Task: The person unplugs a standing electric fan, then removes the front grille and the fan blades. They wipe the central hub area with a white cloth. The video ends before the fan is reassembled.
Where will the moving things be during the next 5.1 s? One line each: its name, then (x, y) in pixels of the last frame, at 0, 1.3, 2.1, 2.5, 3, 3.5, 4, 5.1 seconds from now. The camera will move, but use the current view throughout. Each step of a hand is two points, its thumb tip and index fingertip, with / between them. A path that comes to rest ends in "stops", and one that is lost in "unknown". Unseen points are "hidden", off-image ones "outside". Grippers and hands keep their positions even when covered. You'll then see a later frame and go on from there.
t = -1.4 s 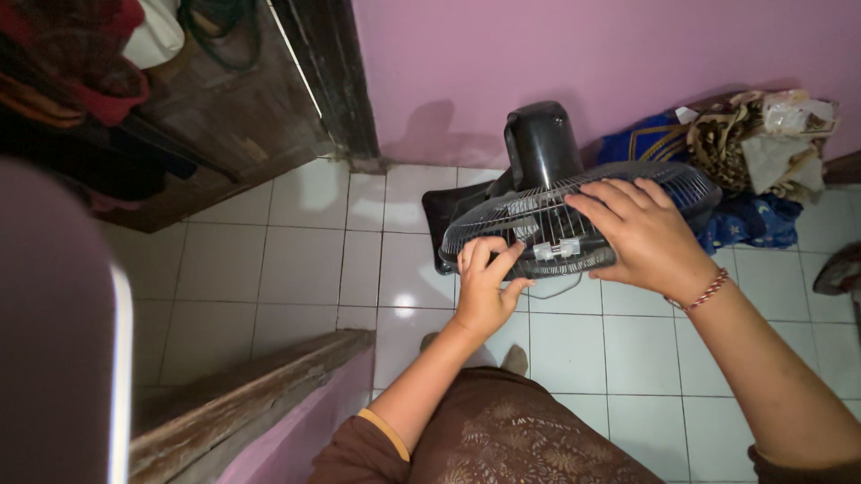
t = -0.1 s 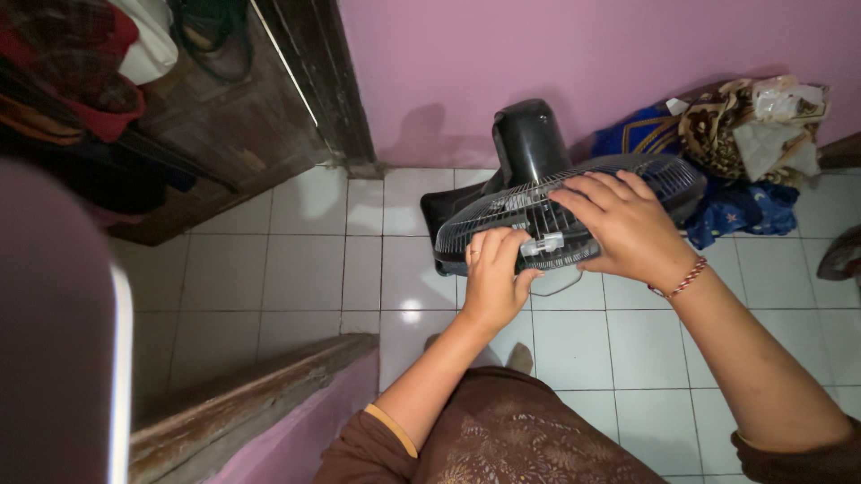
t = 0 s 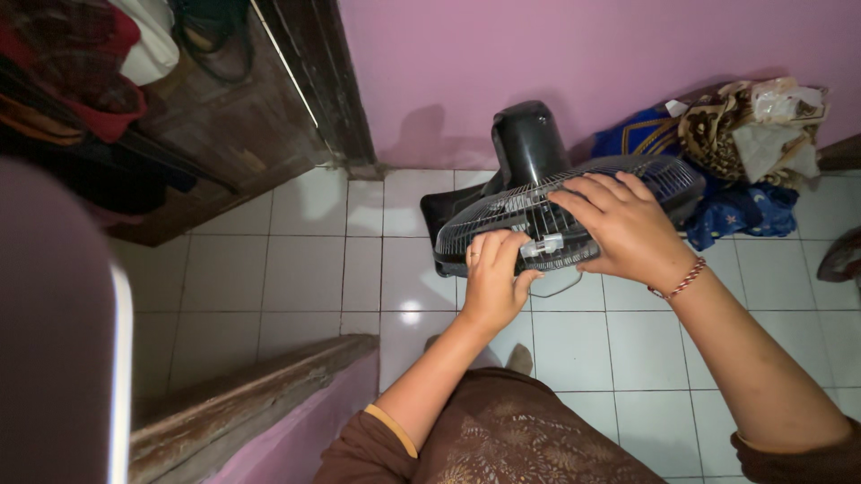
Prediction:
left hand: (541, 274)/(527, 239) (541, 271)/(530, 238) (515, 284)/(491, 243) (492, 277)/(465, 248) (495, 281)/(467, 255) (469, 287)/(441, 251) (470, 276)/(438, 250) (477, 282)/(446, 257)
right hand: (581, 266)/(554, 195) (584, 267)/(554, 194) (584, 272)/(555, 193) (580, 267)/(556, 192) (583, 267)/(557, 195) (583, 268)/(558, 192) (578, 262)/(555, 189) (562, 267)/(527, 202)

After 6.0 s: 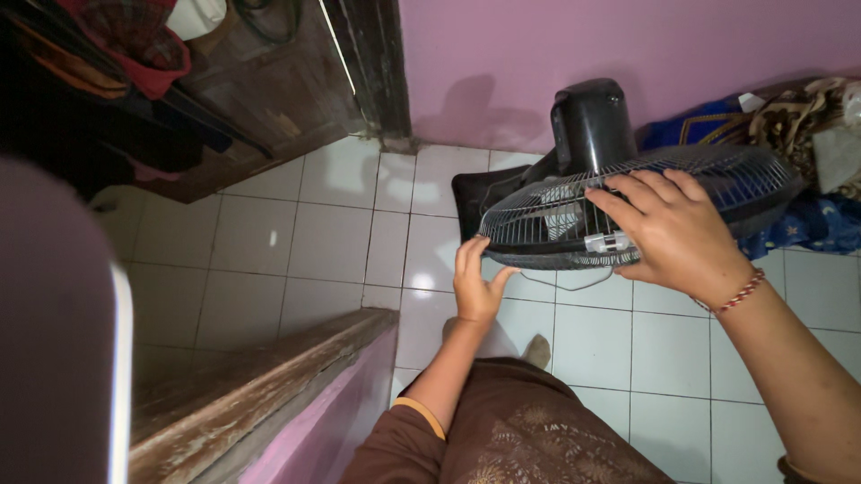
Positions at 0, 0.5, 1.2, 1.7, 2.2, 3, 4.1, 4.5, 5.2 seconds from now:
round wire front fan grille with black rim: (632, 235) (634, 237) (636, 236) (634, 235) (632, 236) (636, 235) (628, 241) (618, 245) (620, 249)
left hand: (516, 267)/(485, 240) (504, 263)/(479, 238) (510, 267)/(478, 229) (506, 230)/(538, 234) (499, 232)/(529, 233) (494, 228)/(524, 230) (522, 292)/(516, 266) (561, 289)/(581, 259) (568, 290)/(589, 264)
right hand: (617, 267)/(593, 193) (621, 268)/(594, 195) (622, 268)/(593, 193) (620, 268)/(589, 192) (659, 270)/(705, 204) (716, 255)/(811, 173) (711, 251)/(764, 189) (708, 254)/(759, 196) (712, 257)/(757, 202)

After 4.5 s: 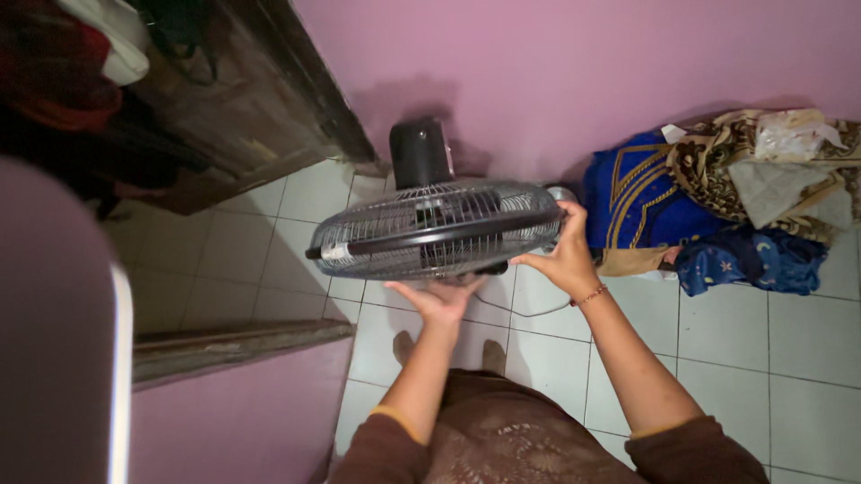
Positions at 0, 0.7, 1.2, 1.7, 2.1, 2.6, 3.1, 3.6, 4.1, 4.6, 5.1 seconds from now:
round wire front fan grille with black rim: (439, 249) (440, 253) (430, 241) (419, 226) (406, 226) (400, 232) (402, 226) (404, 225) (400, 238) (404, 238) (405, 244)
left hand: (384, 289)/(435, 264) (382, 290)/(438, 269) (406, 273)/(435, 247) (450, 279)/(427, 273) (459, 263)/(409, 259) (458, 263)/(438, 265) (464, 258)/(438, 253) (464, 260)/(438, 254) (466, 261)/(429, 260) stops
right hand: (510, 260)/(558, 203) (523, 264)/(568, 209) (516, 257)/(563, 203) (505, 247)/(517, 225) (494, 238)/(505, 202) (479, 246)/(491, 211) (478, 252)/(497, 218) (478, 255)/(502, 222) (491, 255)/(512, 227) (490, 259)/(514, 232) (503, 264)/(520, 238)

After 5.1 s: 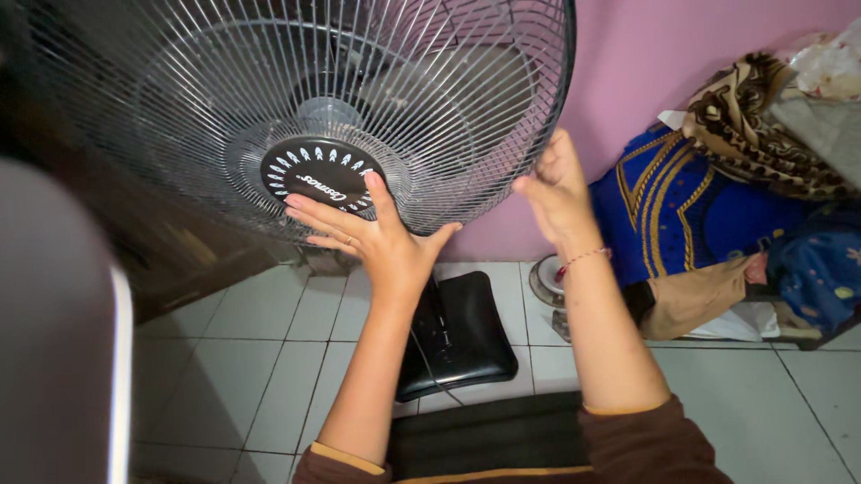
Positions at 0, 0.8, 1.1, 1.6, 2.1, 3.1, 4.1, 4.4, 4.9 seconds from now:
round wire front fan grille with black rim: (320, 159) (325, 150) (329, 154) (357, 176) (381, 171) (367, 138) (383, 136) (391, 136) (395, 143)
left hand: (457, 222)/(368, 163) (459, 215)/(372, 154) (459, 211)/(377, 156) (368, 257)/(283, 277) (360, 264)/(369, 219) (381, 243)/(372, 229) (393, 244)/(366, 229) (395, 245)/(367, 231) (399, 249)/(365, 236)
right hand: (512, 178)/(528, 129) (513, 169)/(538, 127) (492, 183)/(526, 121) (473, 229)/(492, 179) (453, 238)/(450, 206) (441, 227)/(458, 186) (436, 230)/(460, 187) (439, 231)/(462, 188) (487, 204)/(479, 171)

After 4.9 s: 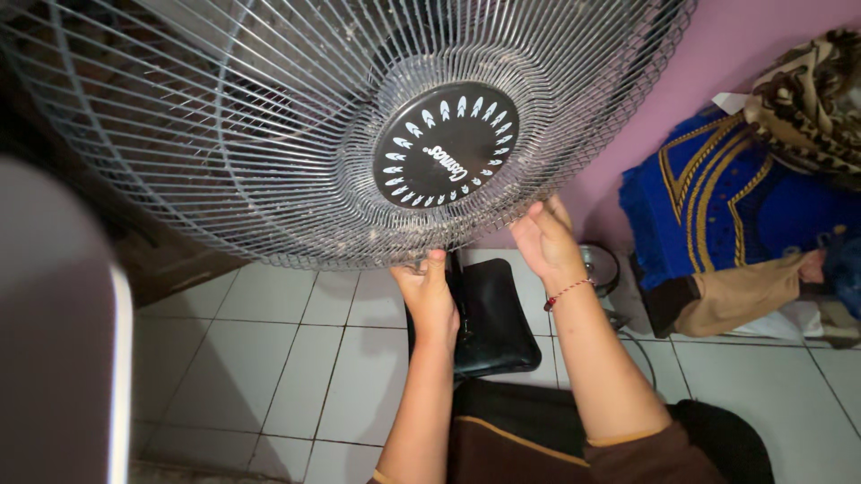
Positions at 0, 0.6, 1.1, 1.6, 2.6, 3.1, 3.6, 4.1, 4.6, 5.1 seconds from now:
round wire front fan grille with black rim: (441, 137) (449, 136) (442, 136) (442, 130) (447, 125) (466, 134) (495, 149) (564, 171) (721, 335) outside
left hand: (439, 247)/(400, 232) (446, 248)/(401, 233) (442, 250)/(403, 230) (441, 243)/(402, 225) (436, 235)/(409, 214) (443, 239)/(408, 214) (449, 246)/(417, 222) (476, 265)/(445, 240) (513, 308)/(485, 276) (629, 407)/(606, 347)
right hand: (537, 205)/(526, 169) (543, 204)/(523, 167) (541, 206)/(526, 166) (530, 212)/(544, 164) (439, 221)/(584, 110) (423, 215)/(563, 90) (446, 225)/(603, 123) (505, 246)/(672, 176) (651, 379)/(788, 323) outside

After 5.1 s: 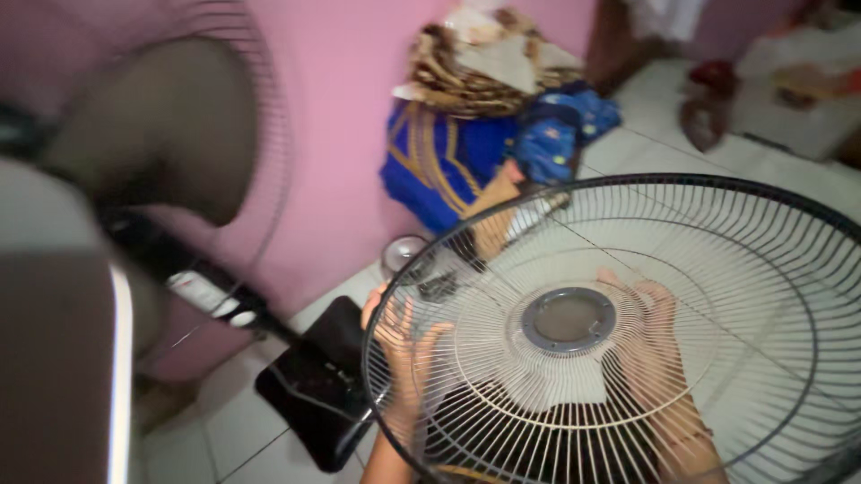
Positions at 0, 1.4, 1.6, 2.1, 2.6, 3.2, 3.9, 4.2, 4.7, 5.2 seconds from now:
round wire front fan grille with black rim: (572, 323) (827, 393) (795, 397) (742, 385) (723, 421) (734, 403) (723, 376) stops
left hand: (448, 325)/(399, 296) (599, 317)/(623, 290) (621, 361)/(610, 315) (639, 400)/(615, 350) (640, 430)/(613, 383) (650, 410)/(628, 394) (621, 415)/(603, 405) (536, 389)/(524, 360) outside/(156, 440) (303, 388)/(268, 343)
right hand: (615, 317)/(631, 274) outside outside outside outside outside (759, 452)/(803, 464) (622, 338)/(609, 338) (410, 320)/(395, 314) (324, 356)/(304, 324)

